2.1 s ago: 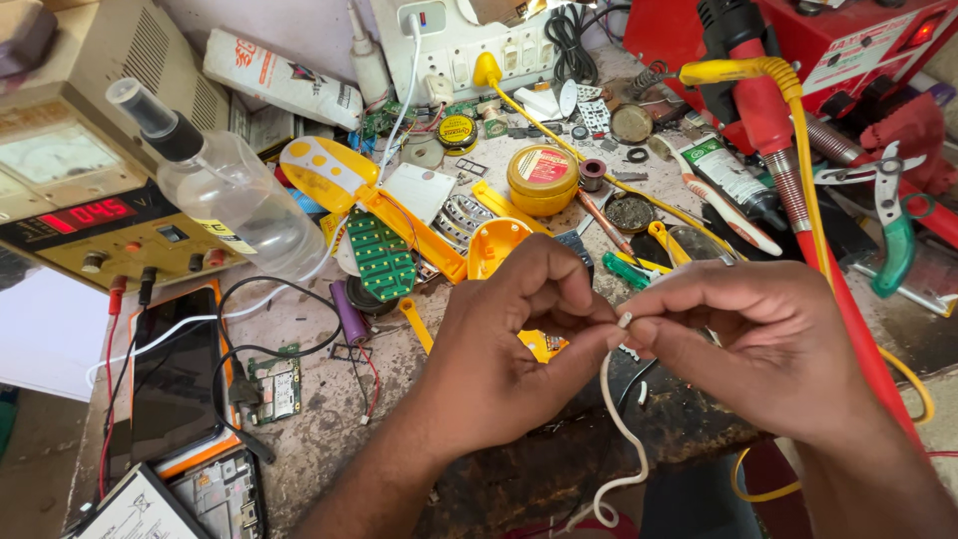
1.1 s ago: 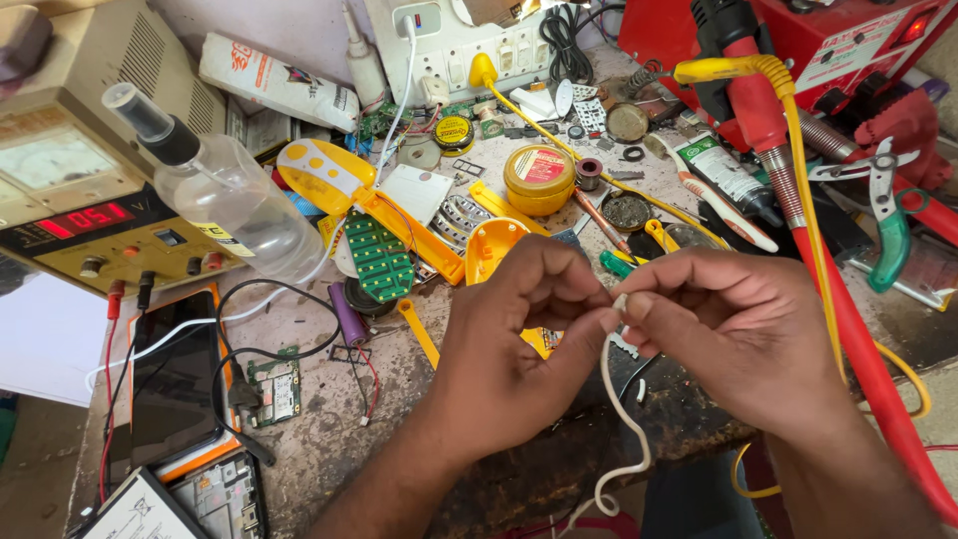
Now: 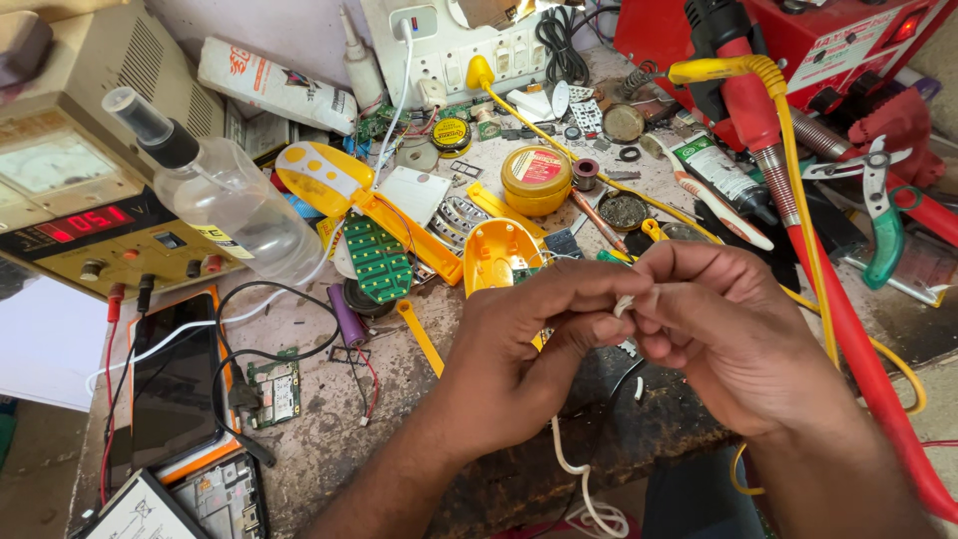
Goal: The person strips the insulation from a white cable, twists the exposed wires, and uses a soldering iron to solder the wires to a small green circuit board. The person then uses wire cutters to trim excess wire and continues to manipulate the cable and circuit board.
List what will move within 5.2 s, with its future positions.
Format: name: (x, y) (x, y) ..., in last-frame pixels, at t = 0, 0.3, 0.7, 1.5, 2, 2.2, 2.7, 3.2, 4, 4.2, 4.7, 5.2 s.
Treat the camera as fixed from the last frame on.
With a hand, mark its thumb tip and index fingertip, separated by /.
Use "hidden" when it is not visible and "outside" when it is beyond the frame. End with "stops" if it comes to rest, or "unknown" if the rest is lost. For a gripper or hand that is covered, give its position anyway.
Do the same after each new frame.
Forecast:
white cable: (558, 442) (553, 448) (558, 446) (555, 439) (546, 455) (544, 465) (553, 454) (565, 448) (580, 432) (581, 428) (583, 420) (604, 419)
left hand: (603, 324)/(635, 282) (582, 332)/(632, 299) (586, 326)/(626, 274) (565, 336)/(610, 282) (584, 328)/(617, 303) (583, 337)/(622, 303) (599, 339)/(609, 329) (619, 342)/(626, 304) (622, 343)/(638, 290) (619, 340)/(633, 284) (616, 328)/(621, 298) (613, 327)/(623, 305)
right hand: (649, 295)/(641, 295) (658, 294)/(638, 290) (656, 301)/(640, 298) (661, 299)/(639, 297) (658, 308)/(640, 304) (658, 313)/(643, 308) (646, 321)/(636, 315) (664, 308)/(647, 304) (665, 308)/(648, 306) (663, 305)/(644, 302) (653, 319)/(644, 271) (646, 316)/(656, 309)

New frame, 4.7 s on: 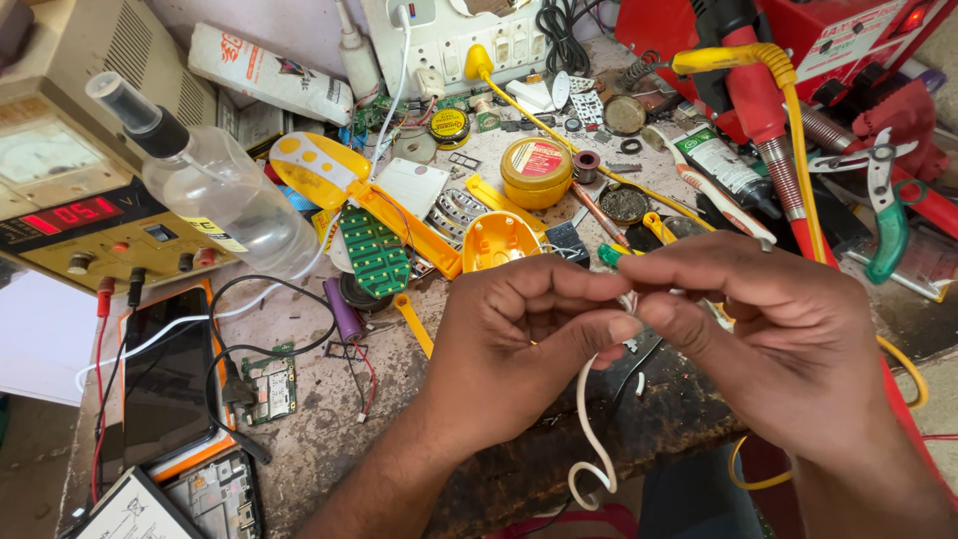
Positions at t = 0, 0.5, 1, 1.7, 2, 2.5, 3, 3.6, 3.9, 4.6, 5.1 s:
white cable: (584, 416) (605, 415) (655, 379) (656, 376) (650, 379) (666, 379) (666, 375) (665, 367) (659, 370) (651, 370) (663, 370)
left hand: (617, 323)/(623, 293) (615, 322)/(625, 300) (594, 301)/(592, 287) (602, 314)/(598, 300) (600, 308)/(590, 295) (614, 326)/(607, 257) (594, 318)/(596, 290) (596, 310)/(592, 288) (594, 308)/(586, 282) (584, 300)/(577, 276) (614, 319)/(603, 303)
right hand: (655, 314)/(646, 266) (649, 310)/(658, 304) (659, 310)/(655, 308) (660, 330)/(640, 299) (653, 329)/(635, 299) (659, 302)/(636, 291) (657, 304)/(631, 287) (655, 298)/(647, 281) (662, 304)/(650, 283) (650, 324)/(639, 298) (681, 300)/(664, 297)

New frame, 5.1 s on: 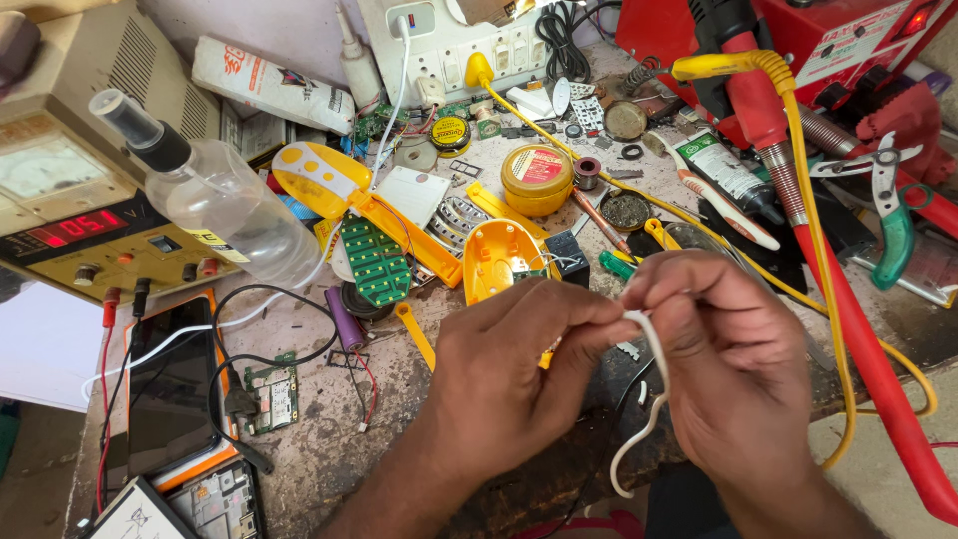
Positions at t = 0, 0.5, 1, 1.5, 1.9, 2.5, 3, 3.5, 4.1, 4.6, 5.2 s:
white cable: (665, 379) (645, 373) (641, 372) (648, 370) (652, 368) (637, 382) (644, 381) (630, 391) (625, 396) (633, 385) (640, 386)
left hand: (615, 327)/(603, 312) (540, 294)/(544, 283) (547, 303)/(539, 286) (555, 309)/(549, 298) (553, 307)/(538, 297) (595, 330)/(588, 279) (607, 338)/(588, 312) (587, 319)/(566, 293) (585, 314)/(569, 292) (584, 305)/(573, 277) (590, 323)/(580, 302)
right hand: (683, 308)/(665, 304) (739, 218)/(727, 226) (642, 302)/(622, 271) (675, 297)/(657, 290) (672, 327)/(655, 275) (628, 334)/(621, 309) (665, 329)/(652, 308) (656, 331)/(636, 307) (636, 328)/(619, 302) (667, 320)/(634, 291) (651, 329)/(638, 333)

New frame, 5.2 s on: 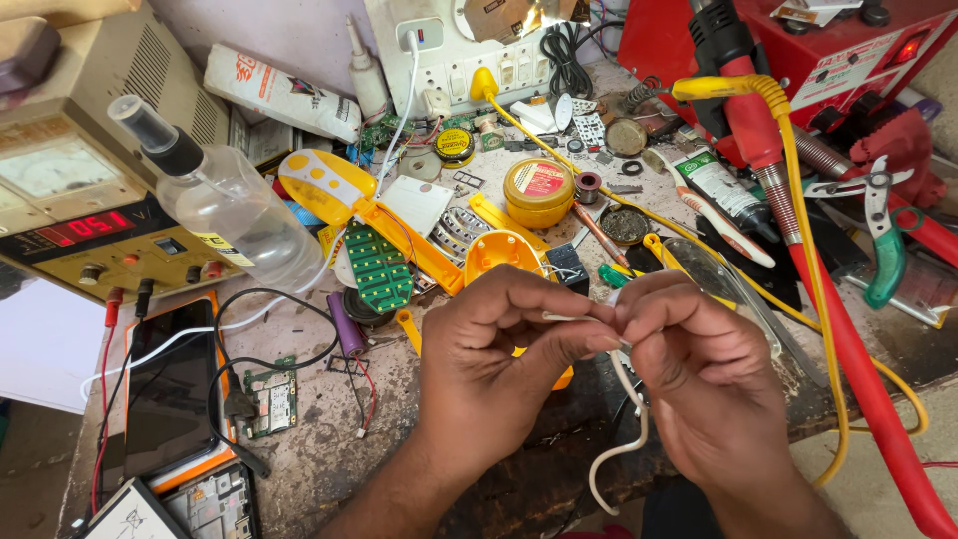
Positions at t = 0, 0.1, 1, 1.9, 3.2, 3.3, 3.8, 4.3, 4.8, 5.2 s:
white cable: (636, 398) (628, 402) (558, 392) (601, 459) hidden hidden hidden hidden hidden hidden
clear plastic cover: (724, 287) (724, 287) (724, 287) (724, 287) (724, 287) (724, 287) (724, 287) (713, 264) stops
yellow plastic arm strip: (668, 258) (668, 258) (668, 258) (668, 258) (668, 258) (668, 258) (668, 258) (680, 280) (691, 287) (699, 291)
green-handled screwdriver: (614, 277) (614, 277) (614, 277) (614, 277) (614, 277) (614, 277) (614, 277) (614, 277) (638, 286) (629, 286)
left hand: (588, 335)/(579, 313) (581, 329)/(572, 310) (214, 164)/(200, 140) (630, 411)/(641, 441) (61, 297)/(82, 288) (397, 397)/(402, 376) (532, 301)/(533, 281) (469, 264)/(469, 259) (471, 265)/(477, 219) (502, 340)/(524, 245)
right hand: (649, 342)/(635, 345) (639, 347)/(630, 352) (752, 489)/(728, 469) (685, 195)/(648, 196) (620, 394)/(611, 374) (557, 371)/(551, 357) (638, 317)/(641, 286) (697, 299)/(703, 273) (620, 319)/(608, 250) (591, 330)/(582, 229)

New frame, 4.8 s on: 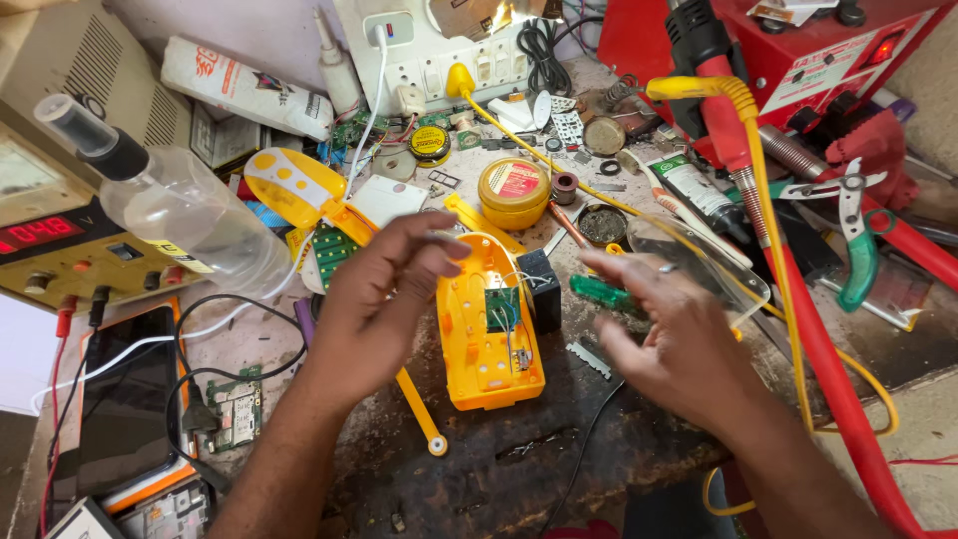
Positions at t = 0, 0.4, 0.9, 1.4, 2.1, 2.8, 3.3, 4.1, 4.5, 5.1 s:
yellow soldering iron: (671, 87) (671, 87) (671, 87) (671, 87) (671, 87) (678, 83) (809, 180) (763, 223) (796, 228) (786, 436)
small green circuit board: (501, 308) (501, 308) (501, 308) (497, 316) (514, 306) (523, 298) (524, 303) stops
left hand: (446, 268)/(452, 220) (478, 344)/(499, 248) (521, 357)/(525, 310) (493, 292)/(494, 281) (530, 364)/(500, 259) (526, 310)/(499, 303) (554, 314)/(509, 296) (517, 316)/(505, 324) stops
right hand: (598, 321)/(586, 251) (569, 333)/(560, 230) (552, 370)/(546, 351) (577, 388)/(574, 366) (637, 138)/(674, 121) (633, 102)/(679, 71) (789, 158)/(789, 166) (736, 211)/(740, 222) (777, 221)/(782, 222) (845, 433)/(802, 426)

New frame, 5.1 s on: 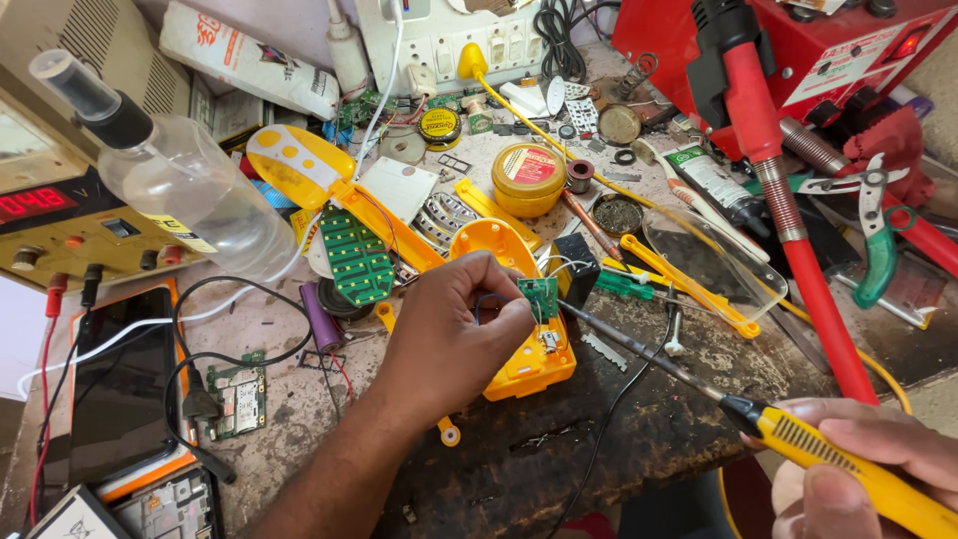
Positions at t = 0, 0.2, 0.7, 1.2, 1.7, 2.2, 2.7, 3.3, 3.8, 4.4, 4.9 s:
yellow soldering iron: (786, 431) (784, 437) (776, 437) (767, 435) (770, 430) (774, 431) (774, 435) (774, 427) (775, 424) (914, 429) (909, 418)
left hand: (525, 307)/(515, 314) (528, 305)/(518, 311) (531, 303)/(525, 308) (535, 302)/(528, 311) (535, 304)/(529, 312) (536, 306)/(527, 315) (537, 308)/(529, 313) (540, 309)/(532, 315) (546, 315)/(542, 317) (447, 274)/(451, 269) (426, 297)/(430, 286)
right hand: (843, 430)/(800, 422) (865, 459)/(827, 414) (822, 445)/(785, 444) (820, 472)/(813, 425) (851, 490)/(830, 437) (831, 435)/(780, 430) (817, 429)/(783, 425) (841, 422)/(804, 420) (813, 385)/(795, 369) (856, 423)/(843, 428) (840, 416)/(841, 413)

